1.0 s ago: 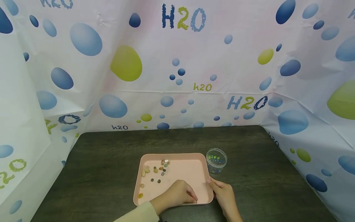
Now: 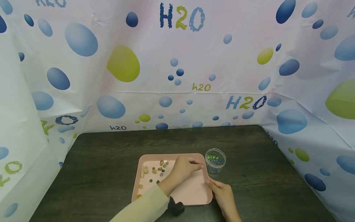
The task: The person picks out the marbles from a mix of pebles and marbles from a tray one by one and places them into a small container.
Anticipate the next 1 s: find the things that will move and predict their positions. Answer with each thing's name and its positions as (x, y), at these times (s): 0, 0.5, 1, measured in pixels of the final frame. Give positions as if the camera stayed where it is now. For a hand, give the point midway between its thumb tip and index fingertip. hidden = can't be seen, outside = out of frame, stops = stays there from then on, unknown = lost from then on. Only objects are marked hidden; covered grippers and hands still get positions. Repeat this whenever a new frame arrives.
small glass marble: (203, 166) (211, 153) hidden
left hand: (204, 166) (212, 153) (216, 151)

